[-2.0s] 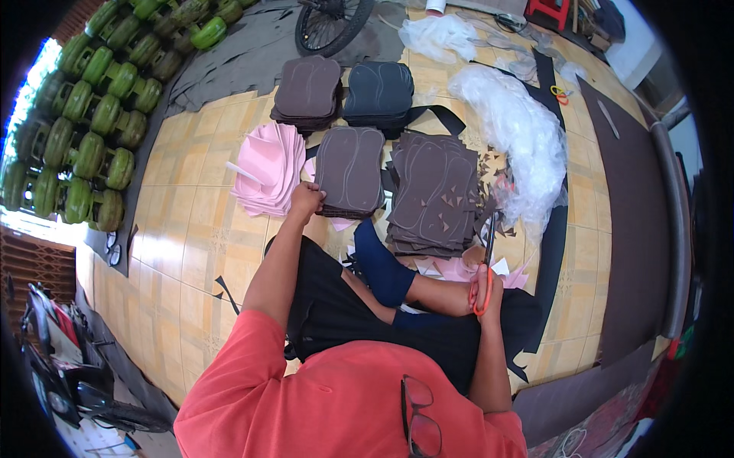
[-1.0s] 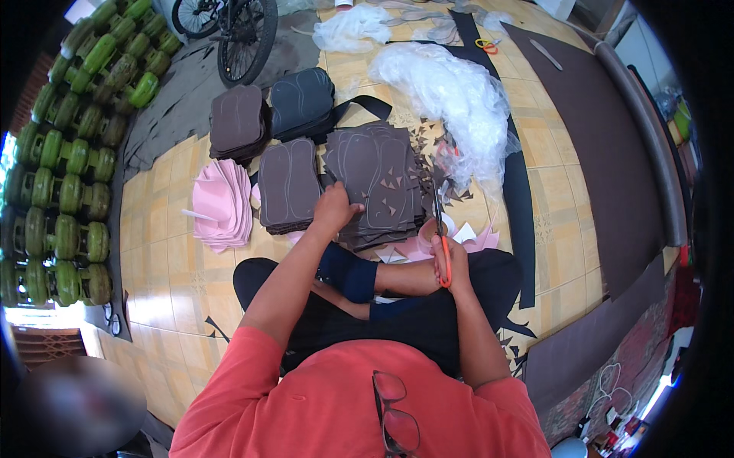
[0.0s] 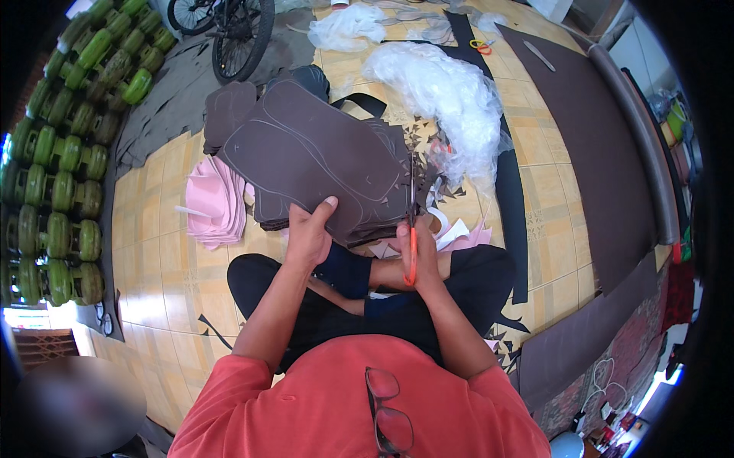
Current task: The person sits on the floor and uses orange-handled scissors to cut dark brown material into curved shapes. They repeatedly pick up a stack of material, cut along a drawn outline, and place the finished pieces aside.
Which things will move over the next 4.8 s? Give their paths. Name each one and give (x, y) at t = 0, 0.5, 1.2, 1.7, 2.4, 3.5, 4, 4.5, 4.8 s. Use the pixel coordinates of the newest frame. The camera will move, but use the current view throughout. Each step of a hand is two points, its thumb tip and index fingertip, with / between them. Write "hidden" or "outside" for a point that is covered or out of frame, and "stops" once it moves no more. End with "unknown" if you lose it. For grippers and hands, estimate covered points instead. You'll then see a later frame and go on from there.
orange-handled scissors: (412, 222) (404, 219) (420, 210) (425, 214) (410, 219) (401, 227) (407, 215) (413, 215) (430, 214)
brown sheet with drawn outlines: (313, 157) (303, 161) (352, 220) (328, 214) (323, 175) (308, 170) (327, 211) (334, 227) (308, 209)
left hand: (334, 202)/(325, 177) (324, 206)/(313, 181) (319, 252)/(331, 229) (285, 245)/(302, 219) (336, 217)/(327, 193) (310, 215)/(303, 191) (303, 238)/(308, 207) (301, 246)/(313, 217) (281, 228)/(290, 198)
right hand: (398, 228)/(406, 229) (393, 222)/(394, 225) (407, 212)/(419, 216) (416, 220)/(420, 234) (382, 236)/(382, 238) (389, 231)/(391, 238) (395, 222)/(404, 227) (398, 219)/(410, 230) (418, 217)/(423, 237)

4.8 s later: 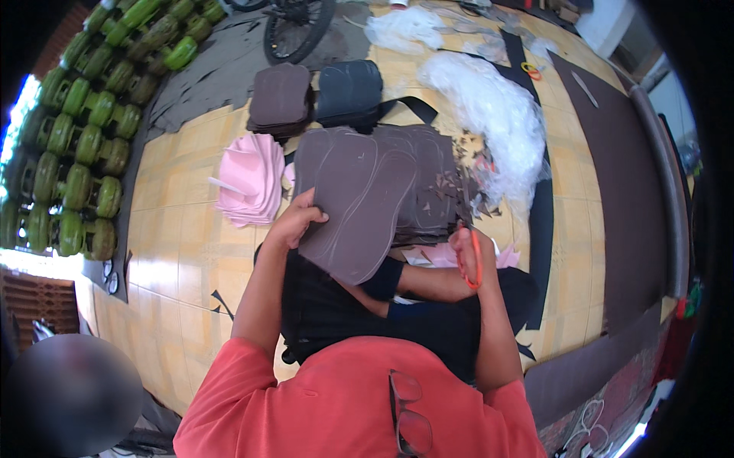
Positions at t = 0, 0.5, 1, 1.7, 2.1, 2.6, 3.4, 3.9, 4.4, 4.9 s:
orange-handled scissors: (471, 229) (473, 242) (469, 241) (469, 240) (459, 237) (456, 231) (462, 229) (468, 229) (469, 234) (467, 236)
brown sheet with drawn outlines: (356, 204) (326, 170) stops
brown sheet with drawn outlines: (427, 177) (427, 177) (427, 177) (431, 128) (392, 152) (376, 160) (388, 187) (405, 230) (384, 227) (398, 191)
left hand: (323, 218)/(335, 189) (308, 199)/(293, 188) (392, 210)/(378, 195) (409, 167)/(403, 153) (401, 199)/(392, 174) (388, 206)/(378, 181) (365, 216)/(363, 195) (371, 249)/(378, 227) (347, 241)/(360, 221) (400, 252)/(406, 223)
right hand: (460, 230)/(460, 251) (469, 246)/(463, 264) (464, 244)/(458, 262) (464, 244)/(457, 259) (448, 238)/(451, 246) (446, 232)/(445, 240) (451, 233)/(451, 241) (453, 230)/(459, 238) (465, 241)/(460, 257) (439, 244)/(442, 247)

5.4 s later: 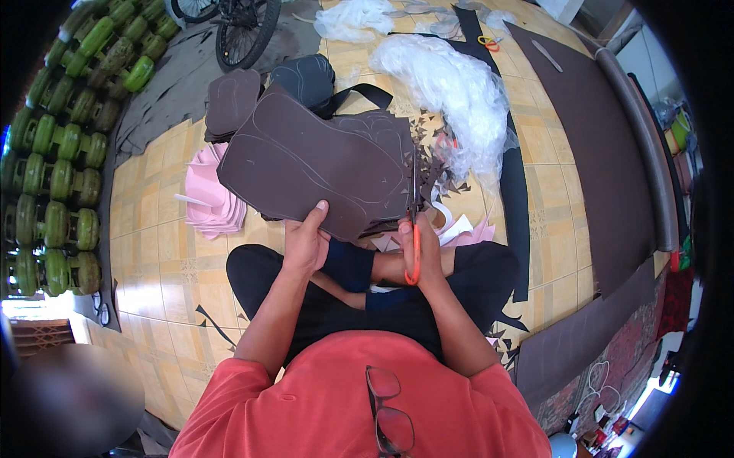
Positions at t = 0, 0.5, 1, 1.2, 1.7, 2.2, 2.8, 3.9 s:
orange-handled scissors: (414, 220) (412, 218) (421, 222) (420, 216) (423, 211) (428, 213) (447, 217) (446, 243)
brown sheet with drawn outlines: (312, 164) (312, 165) (313, 165) (332, 197) (353, 222) (327, 214) (290, 173) (279, 170)
left hand: (322, 204)/(315, 184) (322, 205)/(316, 183) (306, 198)/(304, 177) (313, 220)/(314, 199) (324, 240)/(331, 216) (297, 226)/(306, 206) (277, 209)/(258, 196) (323, 224)/(312, 201)
right hand: (401, 225)/(407, 229) (398, 223)/(408, 224) (408, 227)/(413, 237) (407, 221)/(416, 227) (406, 214)/(420, 218) (421, 220)/(432, 235) (445, 220)/(441, 240) (433, 247)/(432, 259)

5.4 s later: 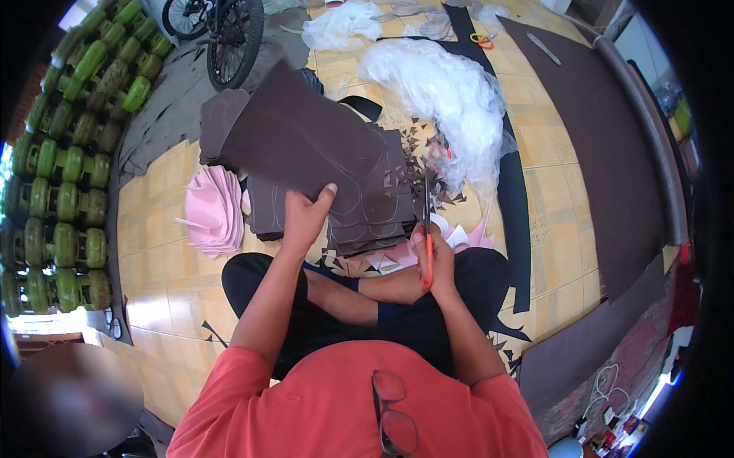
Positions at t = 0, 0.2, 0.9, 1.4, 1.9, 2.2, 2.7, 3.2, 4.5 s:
orange-handled scissors: (427, 229) (409, 230) (400, 224) (403, 219) (409, 226) (426, 208) (398, 231) (399, 228) (404, 228)
brown sheet with drawn outlines: (304, 137) (296, 168) (282, 179) (330, 234) (318, 241) (326, 261) (299, 186) (293, 190) (326, 243)
left hand: (330, 183)/(321, 179) (326, 207)/(323, 197) (300, 211)/(302, 192) (300, 264)/(309, 233) (286, 266)/(301, 235) (291, 245)/(313, 243) (312, 216)/(310, 200) (302, 226)/(299, 207) (298, 257)/(307, 233)
right hand: (416, 236)/(420, 241) (395, 235)/(404, 240) (391, 227)/(389, 241) (386, 225)/(399, 224) (394, 231)/(408, 238) (406, 223)/(405, 227) (377, 244)/(383, 243) (381, 237)/(399, 232) (388, 232)/(398, 236)

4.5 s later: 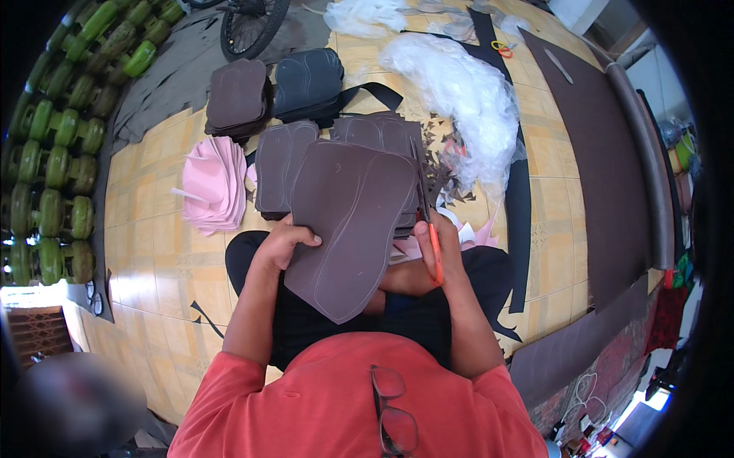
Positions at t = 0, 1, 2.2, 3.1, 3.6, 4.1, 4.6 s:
orange-handled scissors: (430, 220) (437, 221) (425, 229) (415, 234) stops
brown sheet with drawn outlines: (347, 227) (293, 161) stops
brown sheet with drawn outlines: (383, 155) (383, 155) (343, 124) (329, 133) (334, 142) (335, 152) (348, 167)
left hand: (315, 239)/(324, 215) (360, 200)/(345, 185) (340, 187)/(329, 158) (328, 192)/(321, 161) (326, 198)/(320, 167) (321, 199)/(321, 171) (325, 208)/(328, 183)
right hand: (416, 223)/(420, 227) (429, 225)/(429, 240) (418, 232)/(416, 231) (406, 236)/(396, 242) (408, 232)/(400, 243) (410, 240)/(405, 251) (405, 239)/(411, 255)

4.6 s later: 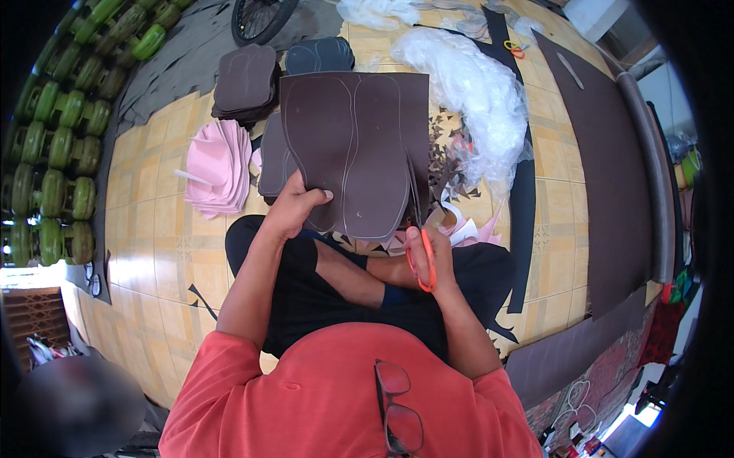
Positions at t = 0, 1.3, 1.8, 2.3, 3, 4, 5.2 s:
orange-handled scissors: (419, 224) (429, 211) (444, 206) (454, 208) (428, 213) (435, 210) (447, 218)
brown sheet with drawn outlines: (353, 153) (375, 196) (347, 192) (356, 201) (335, 152) (362, 207) (297, 155)
left hand: (328, 196)/(332, 170) (342, 238)/(353, 208) (303, 221)/(322, 193) (301, 193)/(332, 193) (340, 194)/(340, 177) (337, 212)/(338, 197) (291, 182)/(262, 160)
right hand: (407, 230)/(412, 247) (420, 213)/(418, 227) (442, 211)/(439, 232) (429, 215)/(431, 214) (414, 217)/(423, 212) (423, 212)/(431, 214) (441, 224)/(437, 230)

